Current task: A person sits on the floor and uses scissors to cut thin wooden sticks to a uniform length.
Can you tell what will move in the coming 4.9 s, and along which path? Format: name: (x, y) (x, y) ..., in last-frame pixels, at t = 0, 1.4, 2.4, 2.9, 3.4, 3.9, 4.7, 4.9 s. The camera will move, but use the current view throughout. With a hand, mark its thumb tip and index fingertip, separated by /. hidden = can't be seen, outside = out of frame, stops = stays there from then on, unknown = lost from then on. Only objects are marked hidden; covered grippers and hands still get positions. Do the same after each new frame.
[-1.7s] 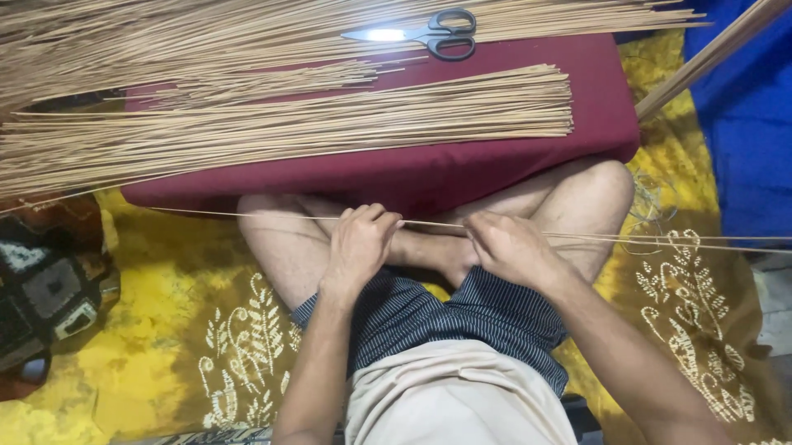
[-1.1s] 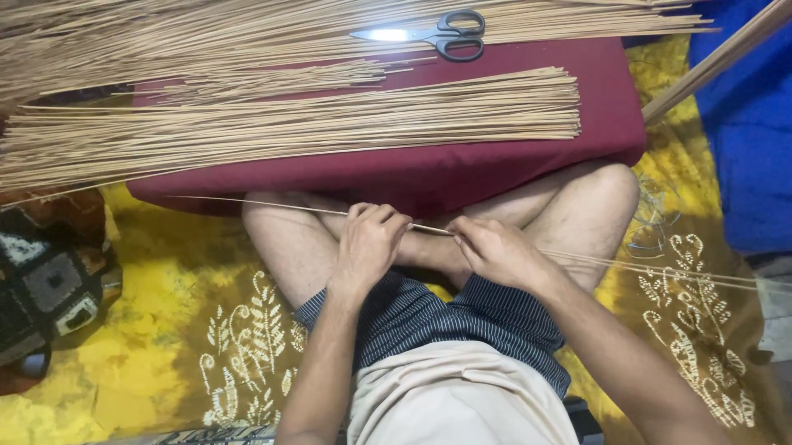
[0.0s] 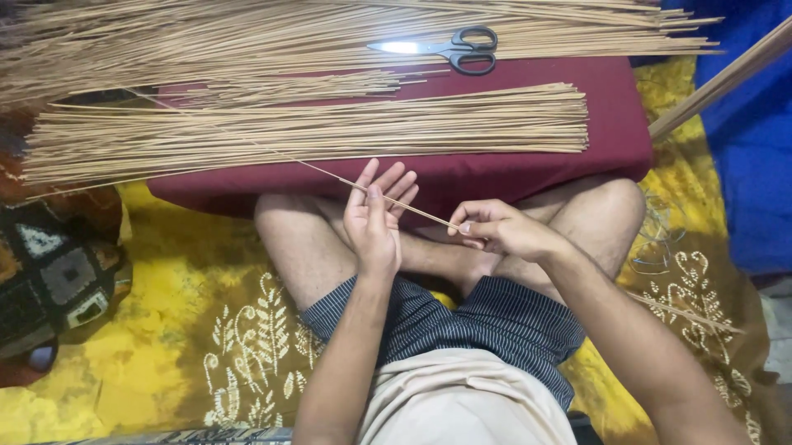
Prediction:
black-handled scissors: (445, 49) (444, 59) (386, 74) (388, 77) (390, 83) (411, 50) (481, 73) (481, 73)
pair of thin wooden sticks: (455, 227) (447, 166) (441, 162) (452, 167) (487, 183) (509, 196) (524, 139) (531, 143)
left hand: (373, 186)/(374, 161) (380, 116)/(386, 106) (387, 117)/(392, 104) (389, 114)/(397, 105) (392, 118)/(401, 110) (388, 122)/(396, 111) (350, 102)/(354, 85) (305, 97)/(308, 81)
right hand: (461, 228)/(453, 231) (464, 86)/(493, 63) (403, 86)/(431, 56) (413, 85)/(433, 55) (418, 85)/(430, 57) (441, 56)/(447, 36) (446, 129)/(444, 148) (474, 129)/(473, 139)

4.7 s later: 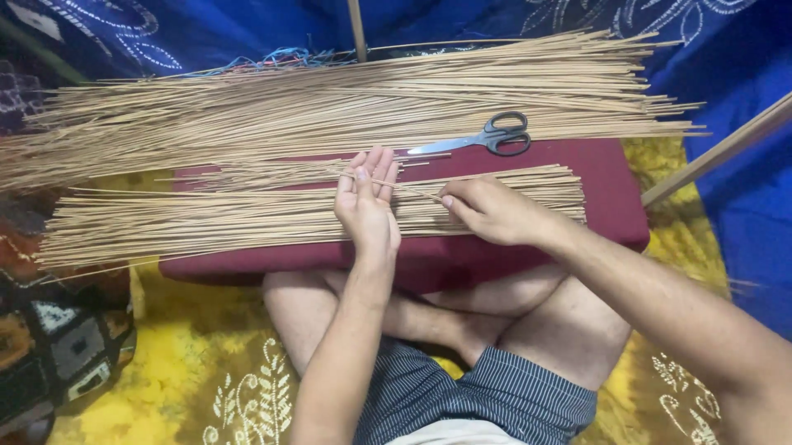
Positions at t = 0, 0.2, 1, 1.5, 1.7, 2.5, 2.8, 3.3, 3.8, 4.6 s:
pair of thin wooden sticks: (526, 208) (533, 211) (572, 211) (520, 212) (449, 204) (381, 200) hidden hidden hidden hidden
left hand: (358, 170)/(362, 154) (315, 166)/(317, 151) (398, 214)/(404, 213) (442, 220)/(443, 217) (381, 211)/(384, 209) (394, 211)/(398, 211) (408, 206)/(409, 208) (404, 208)/(404, 207) (411, 215)/(408, 216) (364, 113)/(365, 108)
right hand: (451, 199)/(448, 215) (478, 199)/(477, 207) (489, 217)/(478, 214) (476, 223)/(461, 209) (528, 204)/(522, 200) (581, 198)/(575, 191) (592, 198)/(588, 185) (588, 203)/(587, 192) (594, 208)/(591, 196) (458, 117)/(459, 114)

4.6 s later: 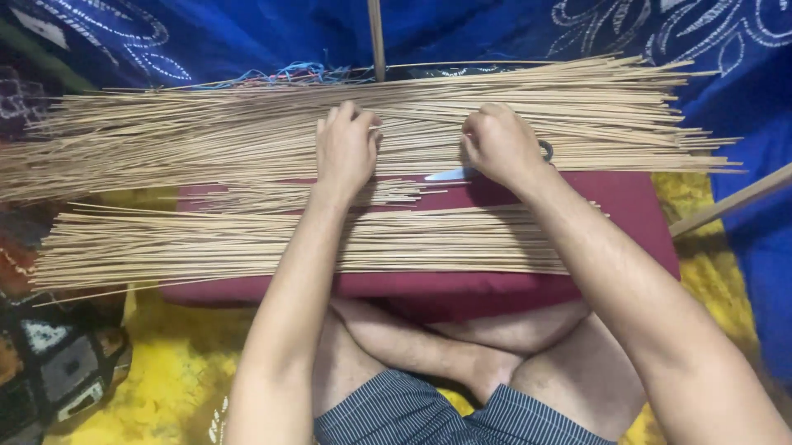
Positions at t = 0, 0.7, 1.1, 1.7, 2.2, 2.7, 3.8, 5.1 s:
pair of thin wooden sticks: hidden hidden hidden (435, 125) (399, 164) (369, 200) (360, 207) (368, 224)
left hand: (375, 132)/(375, 128) (385, 108)/(381, 106) (384, 105)/(393, 91) (422, 140)/(430, 101) (378, 168)/(387, 166) (447, 204)/(450, 205) (420, 222)/(427, 211) (436, 233)/(445, 234)
right hand: (471, 141)/(471, 137) (457, 117)/(462, 116) (475, 103)/(475, 103) (465, 127)/(467, 125) (525, 172)/(524, 167) (536, 204)/(531, 196) (593, 214)/(591, 207) (619, 208)/(635, 195)

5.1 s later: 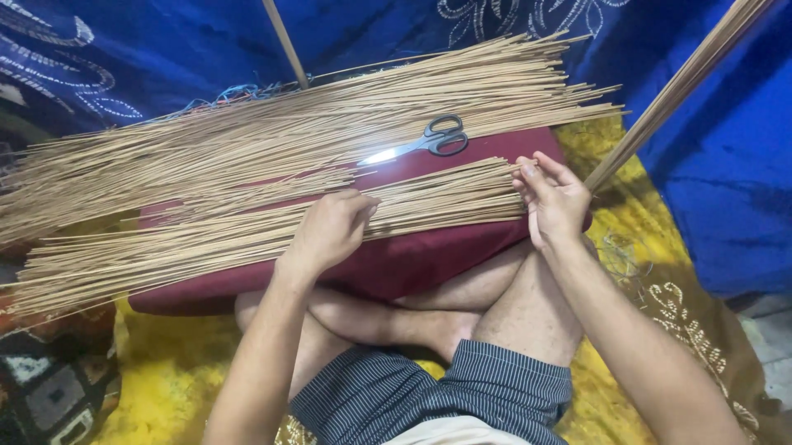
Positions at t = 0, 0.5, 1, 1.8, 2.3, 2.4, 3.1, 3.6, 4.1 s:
pair of thin wooden sticks: (309, 215) (310, 244) (318, 298) (420, 294) (433, 299) (440, 294) (450, 302) (466, 319) (468, 323)
left hand: (367, 211)/(376, 212) (377, 241)/(378, 247) (413, 284)/(415, 282) (403, 304)/(406, 291) (421, 306)/(418, 312) (406, 302)/(407, 300) (393, 306)/(392, 305) (402, 315)/(399, 317) (381, 313)/(379, 316)
right hand: (528, 168)/(541, 155) (529, 192)/(541, 175) (453, 268)/(454, 270) (492, 288)/(494, 288) (453, 306)/(456, 306) (466, 299)/(469, 299) (465, 302)/(464, 306) (432, 314)/(431, 318) (409, 315)/(407, 316)

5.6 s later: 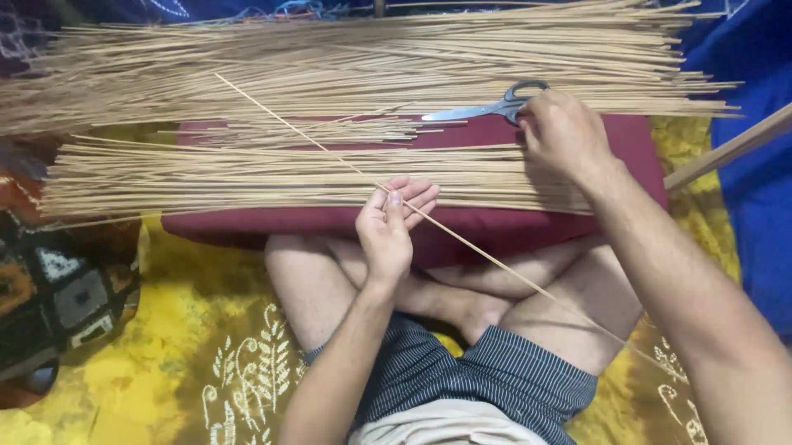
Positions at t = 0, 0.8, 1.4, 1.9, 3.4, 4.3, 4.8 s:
black-handled scissors: (497, 108) (526, 97) (430, 121) (426, 116) (436, 122) (451, 111) (490, 98)
pair of thin wooden sticks: (452, 234) (460, 199) (461, 194) (466, 196) (473, 204) (522, 252) (514, 254)
left hand: (392, 193)/(406, 178) (410, 154)/(421, 145) (408, 150)/(420, 135) (415, 149)/(426, 129) (418, 156)/(431, 138) (432, 158)/(449, 140) (409, 162)/(426, 145)
right hand: (526, 128)/(529, 119) (564, 110)/(561, 91) (461, 129)/(486, 123) (467, 108)/(479, 99) (463, 122)/(485, 105) (470, 134)/(495, 102) (517, 122)/(526, 103)

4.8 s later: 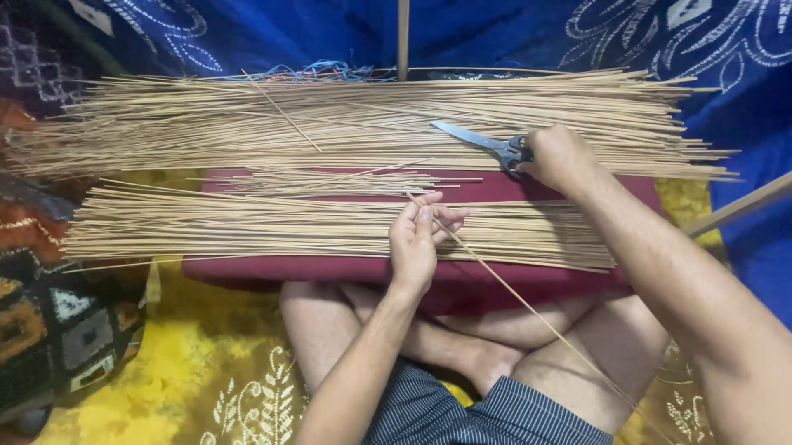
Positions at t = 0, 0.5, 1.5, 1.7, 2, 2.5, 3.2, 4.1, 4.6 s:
pair of thin wooden sticks: (526, 304) (544, 262) (553, 239) (528, 234) (478, 238) (393, 232) (383, 209) hidden hidden
left hand: (422, 209)/(439, 193) (330, 183)/(339, 166) (408, 229)/(411, 228) (405, 232)/(403, 228) (458, 237)/(457, 232) (455, 244)/(457, 240) (440, 213)/(439, 214) (438, 215)/(439, 196) (444, 224)/(440, 200)
right hand: (524, 171)/(533, 153) (487, 241)/(483, 257) (530, 242)/(524, 241) (537, 238)/(535, 238) (509, 245)/(505, 243) (525, 250)/(525, 248) (630, 229)/(625, 221) (619, 217)/(626, 198) (582, 249)/(613, 210)

